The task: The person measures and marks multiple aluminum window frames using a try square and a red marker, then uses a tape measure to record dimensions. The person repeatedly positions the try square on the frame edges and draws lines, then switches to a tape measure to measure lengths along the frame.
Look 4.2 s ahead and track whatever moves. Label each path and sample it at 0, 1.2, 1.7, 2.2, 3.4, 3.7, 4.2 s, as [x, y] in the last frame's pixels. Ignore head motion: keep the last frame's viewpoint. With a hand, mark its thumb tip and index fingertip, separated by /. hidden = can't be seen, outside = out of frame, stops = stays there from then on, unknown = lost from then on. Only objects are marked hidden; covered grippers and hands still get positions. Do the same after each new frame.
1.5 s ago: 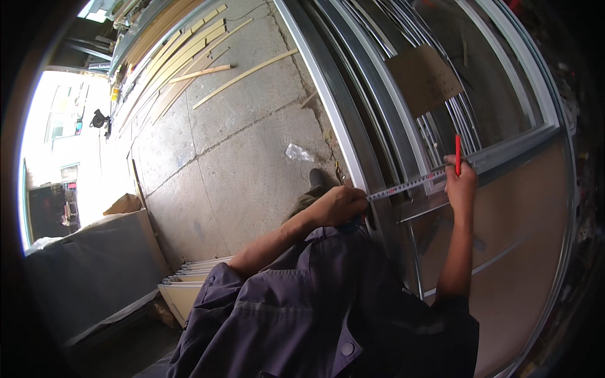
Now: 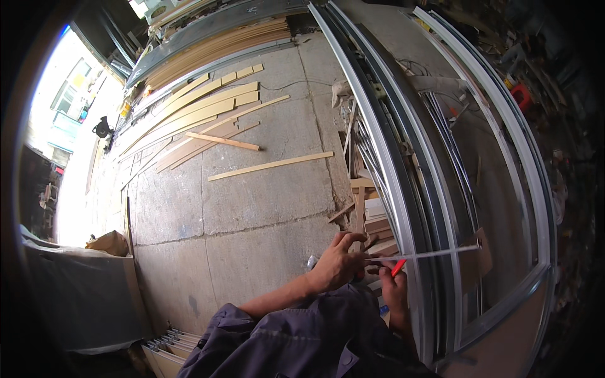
blue tape measure: [357, 274] [337, 123] [268, 78] [269, 38] [304, 11] [315, 15] [324, 17]
red marker: [398, 267] [385, 125] [328, 55] [317, 27] [320, 11] [325, 18] [332, 17]
left hand: [363, 265]/[370, 257] [342, 102]/[345, 114] [269, 64]/[273, 72] [272, 32]/[274, 37] [317, 6]/[317, 9] [325, 8]/[326, 11] [331, 9]/[333, 11]
right hand: [382, 269]/[377, 259] [370, 127]/[365, 128] [318, 58]/[316, 61] [309, 29]/[307, 33] [315, 10]/[314, 15] [322, 17]/[323, 20] [330, 16]/[332, 20]

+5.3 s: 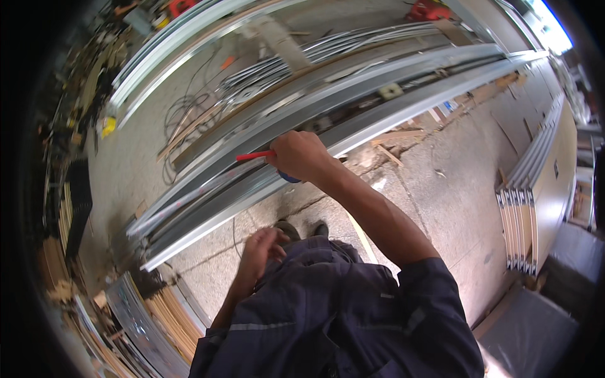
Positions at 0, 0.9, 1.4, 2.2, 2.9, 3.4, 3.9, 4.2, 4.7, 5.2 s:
blue tape measure: [290, 174] [465, 92] [494, 70] [504, 57] [501, 57] stops
red marker: [255, 155] [448, 73] [483, 56] [496, 47] [492, 46] stops
left hand: [269, 231]/[278, 234] [478, 134]/[473, 136] [500, 102]/[497, 106] [490, 62]/[488, 64] [482, 59]/[480, 62] stops
right hand: [269, 160]/[281, 162] [457, 79]/[457, 81] [490, 61]/[489, 65] [498, 49]/[499, 52] [494, 48]/[494, 52] stops

